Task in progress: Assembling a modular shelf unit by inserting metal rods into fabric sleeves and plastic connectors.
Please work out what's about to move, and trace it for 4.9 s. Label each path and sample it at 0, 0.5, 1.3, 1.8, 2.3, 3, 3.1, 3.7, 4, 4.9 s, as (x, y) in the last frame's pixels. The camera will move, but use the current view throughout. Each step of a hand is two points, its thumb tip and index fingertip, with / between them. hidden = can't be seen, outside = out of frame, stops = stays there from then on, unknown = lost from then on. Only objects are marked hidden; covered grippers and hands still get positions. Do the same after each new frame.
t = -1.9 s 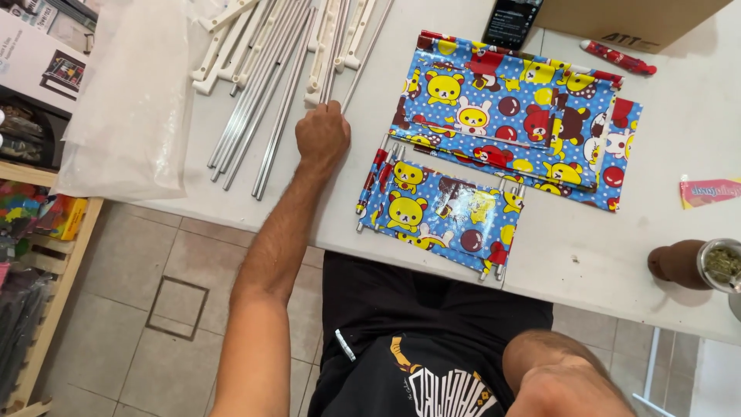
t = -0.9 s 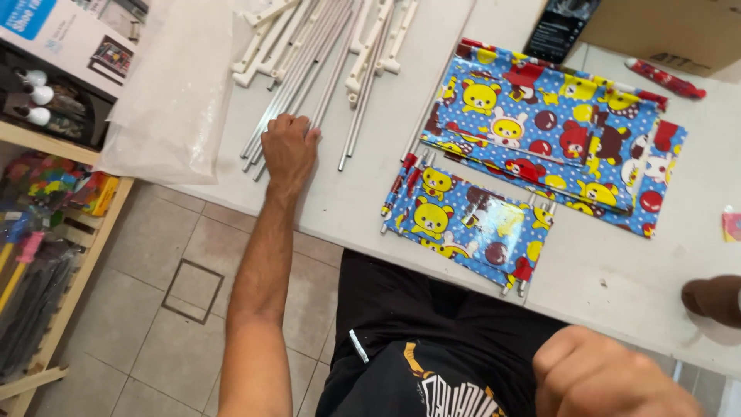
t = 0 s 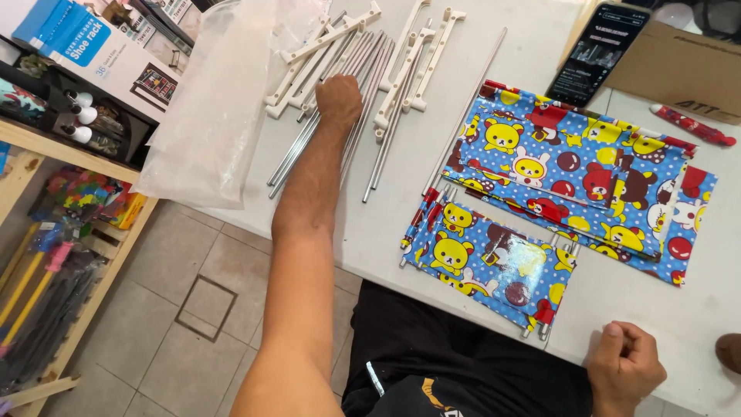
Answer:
long metal rod: (463, 114) (463, 114) (463, 114) (463, 114) (463, 114) (463, 114) (463, 114) (470, 98) (448, 85) (435, 106)
short metal rod: hidden hidden (279, 47) (261, 138) (312, 79) (491, 350) (483, 368) (628, 332) stops
short metal rod: hidden hidden hidden hidden (316, 76) (488, 338) (494, 352) (642, 352) (641, 346) (641, 346)
left hand: (351, 91)/(347, 92) (353, 79)/(342, 76) (275, 93)/(277, 92) (292, 124)/(293, 120) (287, 119)/(291, 129) (486, 301)/(512, 315) (511, 310)/(536, 327) (427, 169)/(432, 168) (414, 153)/(418, 153) (591, 211)/(600, 187)
right hand: (617, 323)/(618, 326) (612, 322)/(615, 325) (606, 314)/(612, 323) (604, 313)/(611, 323) (612, 321)/(613, 322) (499, 348)/(479, 326) (481, 356)/(483, 361) (629, 330)/(617, 319) stops

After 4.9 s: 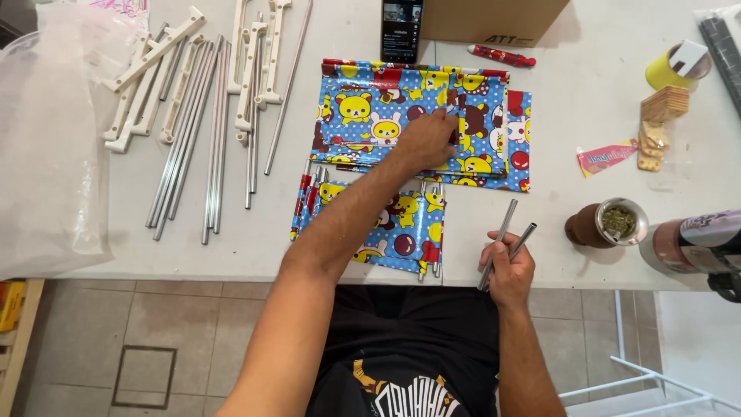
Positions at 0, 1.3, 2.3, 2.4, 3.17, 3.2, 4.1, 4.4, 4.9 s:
short metal rod: (499, 241) (422, 269) (422, 269) (424, 271) (413, 264) (413, 263) (313, 197) (303, 200) (305, 194)
short metal rod: (513, 251) (437, 275) (457, 283) (449, 283) (436, 274) (436, 273) (455, 252) (414, 270) (402, 262)
small blue cartoon fabric sleeve: (396, 119) (392, 306) (376, 286) (382, 286) (393, 282) (393, 282) (371, 215) (356, 224) (338, 218)
left hand: (453, 151)/(454, 128) (366, 261)/(378, 247) (385, 274)/(388, 255) (396, 276)/(394, 259) (400, 267)/(403, 259) (400, 266)/(402, 259) (317, 208)/(326, 200) (266, 217)/(307, 201) (355, 251)/(354, 227)
right hand: (499, 240)/(490, 234) (427, 283)/(423, 266) (440, 270)/(443, 267) (441, 271)/(440, 269) (420, 267)/(421, 257) (419, 266)/(420, 256) (446, 238)/(440, 239) (413, 253)/(401, 254) (388, 244)/(387, 243)

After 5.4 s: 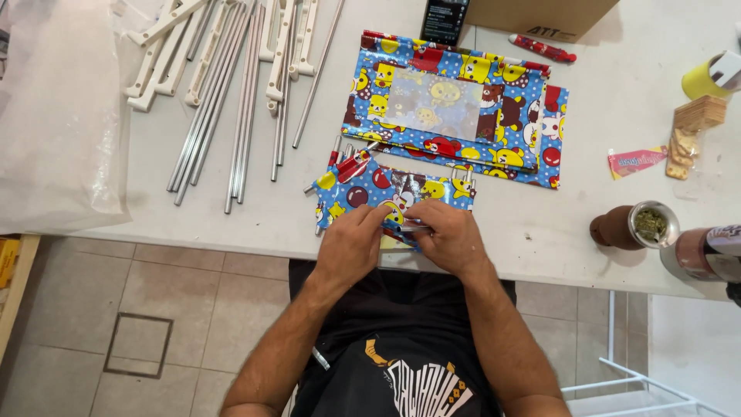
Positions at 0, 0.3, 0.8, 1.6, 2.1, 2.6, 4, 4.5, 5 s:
short metal rod: (424, 229) (451, 224) (440, 203) (428, 228) (435, 219) (459, 214) (447, 246) (460, 226) hidden
small blue cartoon fabric sleeve: (376, 197) (381, 198) (364, 196) (369, 198) (371, 198) (374, 195) (409, 215) (405, 209) (409, 206)
left hand: (379, 226)/(393, 208) (356, 226)/(363, 201) (382, 211)/(390, 193) (395, 223)/(399, 209) (402, 220)/(406, 206) (419, 219)/(421, 200) (373, 180)/(369, 160) (349, 181)/(333, 155) (282, 163)/(290, 153)
right hand: (407, 222)/(405, 218) (435, 224)/(432, 216) (437, 206)/(433, 199) (432, 233)/(424, 225) (441, 222)/(433, 214) (435, 217)/(430, 214) (448, 234)/(478, 200) (467, 209)/(493, 184) (492, 217)/(506, 206)

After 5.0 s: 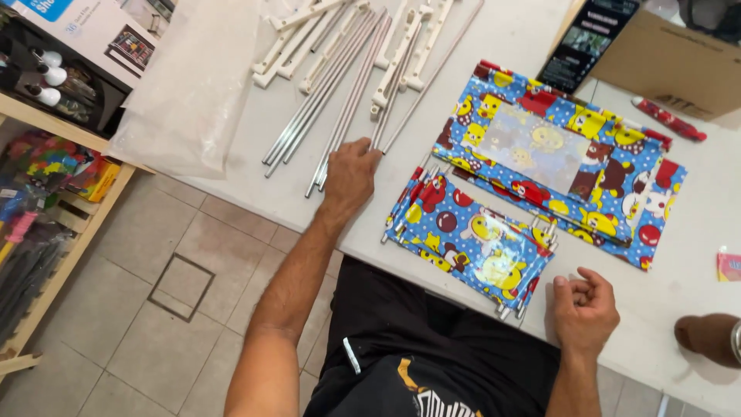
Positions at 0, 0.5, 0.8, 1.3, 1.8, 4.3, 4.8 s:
white plastic connector: (310, 12) (310, 12) (310, 12) (310, 12) (310, 12) (287, 7) (291, 9)
bunch of several long metal rods: (321, 93) (321, 93) (324, 88) (327, 88) (337, 90) (331, 96) (331, 96)
left hand: (367, 165)/(377, 158) (345, 140)/(345, 125) (314, 147)/(311, 132) (324, 147)/(319, 135) (317, 130)/(309, 111) (299, 29)/(299, 17) (295, 32)/(293, 38)

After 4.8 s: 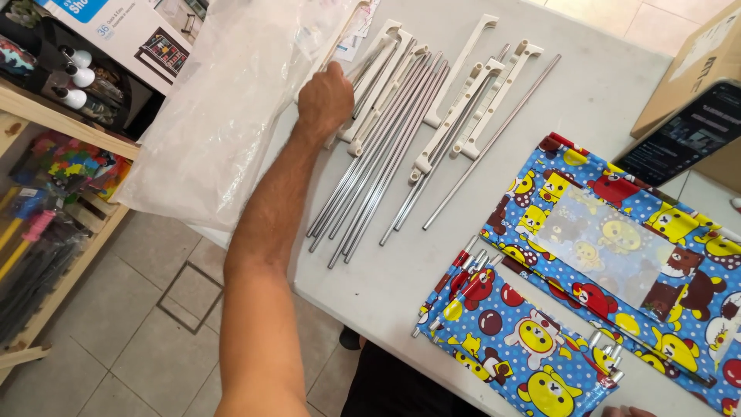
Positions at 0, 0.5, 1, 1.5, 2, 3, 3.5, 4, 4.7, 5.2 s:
small blue cartoon fabric sleeve: (604, 246) (604, 246) (604, 246) (604, 246) (604, 246) (625, 243) outside outside outside outside
short metal rod: (368, 75) (386, 73) (377, 73) (348, 52) outside outside outside outside outside outside
short metal rod: hidden hidden hidden (346, 66) outside outside outside outside outside outside
left hand: (339, 77)/(337, 80) (347, 92)/(348, 95) (337, 106)/(331, 104) (331, 111)/(322, 126) outside (678, 299)/(681, 294) outside outside outside outside

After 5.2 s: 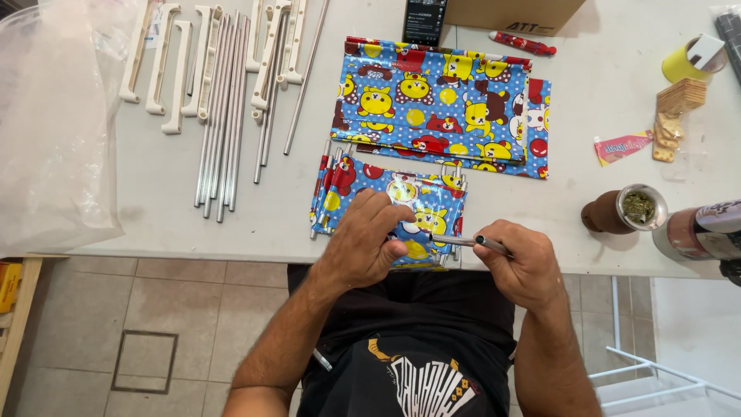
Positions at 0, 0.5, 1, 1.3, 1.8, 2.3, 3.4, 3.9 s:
small blue cartoon fabric sleeve: (408, 226) (412, 224) (415, 221) (416, 220) (426, 235) (394, 223) (393, 210) (391, 210)
short metal rod: (454, 240) (458, 238) (448, 228) (437, 229) (416, 207) (387, 143) (374, 145) (374, 145)
short metal rod: (493, 246) (466, 250) (479, 229) (453, 233) (461, 244) (439, 228) (452, 207) (448, 212)
left hand: (403, 255)/(414, 218) (433, 240)/(422, 229) (424, 230)/(421, 224) (437, 231)/(430, 231) (409, 211)/(419, 203) (389, 147)/(408, 134) unknown
right hand: (470, 238)/(469, 249) (472, 241)/(479, 239) (476, 230)/(478, 221) (446, 237)/(447, 210) (442, 260)/(444, 227) (423, 254)/(424, 239) (426, 235)/(439, 216) (420, 237)/(434, 218)

